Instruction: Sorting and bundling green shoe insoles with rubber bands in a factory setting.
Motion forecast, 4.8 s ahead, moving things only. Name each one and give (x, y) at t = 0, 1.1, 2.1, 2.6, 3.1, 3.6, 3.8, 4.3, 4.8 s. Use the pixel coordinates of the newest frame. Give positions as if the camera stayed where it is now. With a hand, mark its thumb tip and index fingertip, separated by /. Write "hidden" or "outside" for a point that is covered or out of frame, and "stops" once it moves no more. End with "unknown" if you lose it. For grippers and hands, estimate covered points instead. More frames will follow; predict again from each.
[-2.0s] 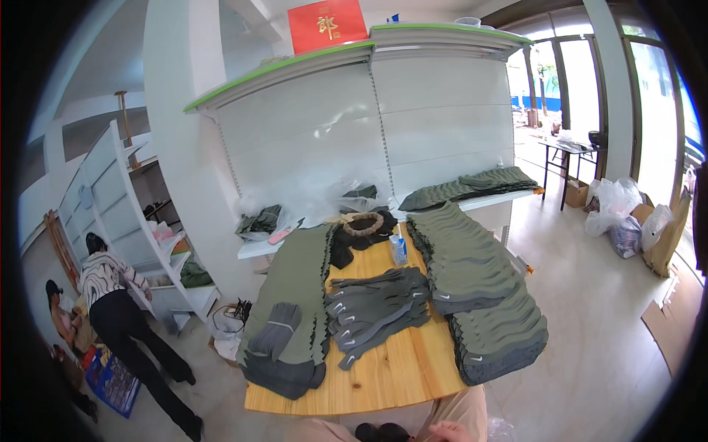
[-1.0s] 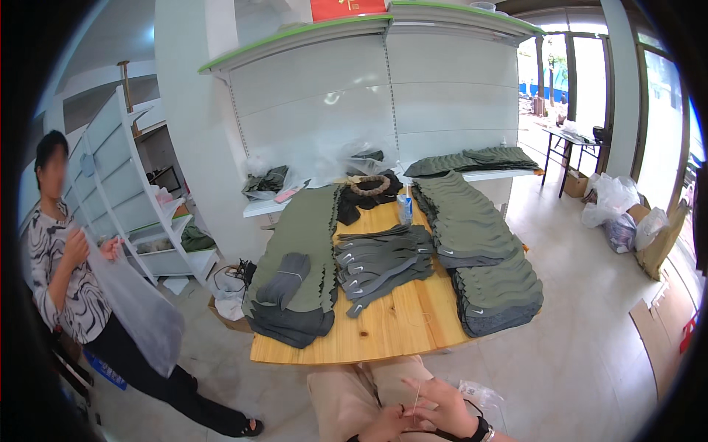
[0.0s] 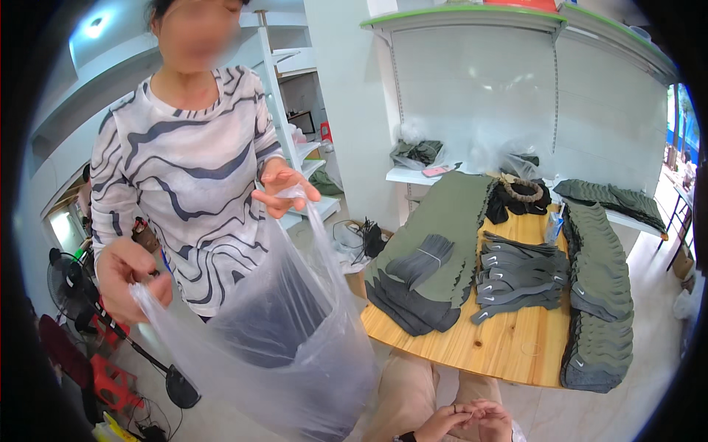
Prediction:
thin rubber band: (465, 413) hidden hidden hidden hidden (478, 383) (485, 357) (494, 347) (503, 337)
left hand: (475, 415)/(480, 417) (427, 404)/(431, 404) (402, 438)/(405, 438) (440, 426)/(442, 425) (484, 421)/(482, 420) (484, 393)/(484, 388) (495, 369)/(495, 369) (491, 370)/(489, 370) (490, 367)/(487, 367)
right hand: (484, 424)/(477, 411) (518, 349)/(517, 339) (394, 417)/(382, 408) (398, 420)/(382, 402) (584, 382)/(594, 357) (548, 370)/(551, 353) (512, 364)/(514, 350) (500, 370)/(503, 367) (496, 370)/(502, 374)

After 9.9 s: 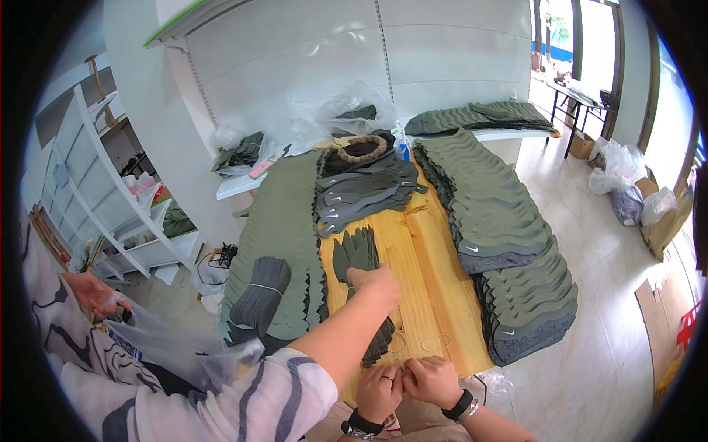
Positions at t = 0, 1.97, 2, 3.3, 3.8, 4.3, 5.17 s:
stack of dark gray shoe pieces with white logos: (366, 193) (368, 209) (368, 209) (369, 223) (367, 224) (369, 225) (361, 225)
left hand: (401, 375)/(400, 375) (419, 389)/(413, 381) (419, 389)/(413, 380) (420, 393)/(412, 384) (403, 367)/(407, 371) (371, 238)/(378, 248) (371, 224)/(376, 239)
right hand: (407, 375)/(416, 377) (377, 237)/(355, 188) (376, 236)/(354, 187) (386, 249)/(352, 201) (378, 236)/(362, 204) (377, 245)/(365, 210) (366, 198)/(364, 193)

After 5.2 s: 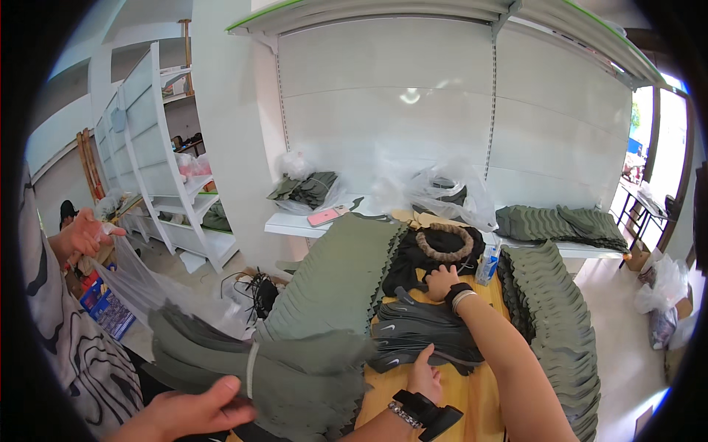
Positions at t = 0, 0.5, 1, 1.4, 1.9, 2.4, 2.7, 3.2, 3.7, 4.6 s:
stack of dark gray shoe pieces with white logos: (424, 334) (431, 325) (431, 336) (434, 341) (421, 309) (345, 275) (332, 292) (338, 289) (339, 295) (339, 295)
banded bundle of green shoe pieces: (257, 370) (257, 370) (257, 370) (257, 370) (257, 370) (257, 370) (257, 370) (257, 370) (257, 370) (428, 427)
left hand: (437, 342)/(434, 355) (298, 382)/(329, 388) (297, 397)/(334, 401) (276, 394)/(310, 400) (432, 298)/(442, 293) (334, 261)/(346, 257) (315, 275)/(327, 272) (197, 343)/(225, 353) (418, 387)/(436, 382) outside
right hand: (435, 293)/(434, 285) (435, 305)/(436, 294) (435, 320)/(422, 308) (425, 317)/(424, 332) (419, 274)/(418, 291) (328, 253)/(340, 250) (318, 273)/(323, 274) (340, 239)/(350, 243) (543, 325)/(520, 315) outside/(445, 437)

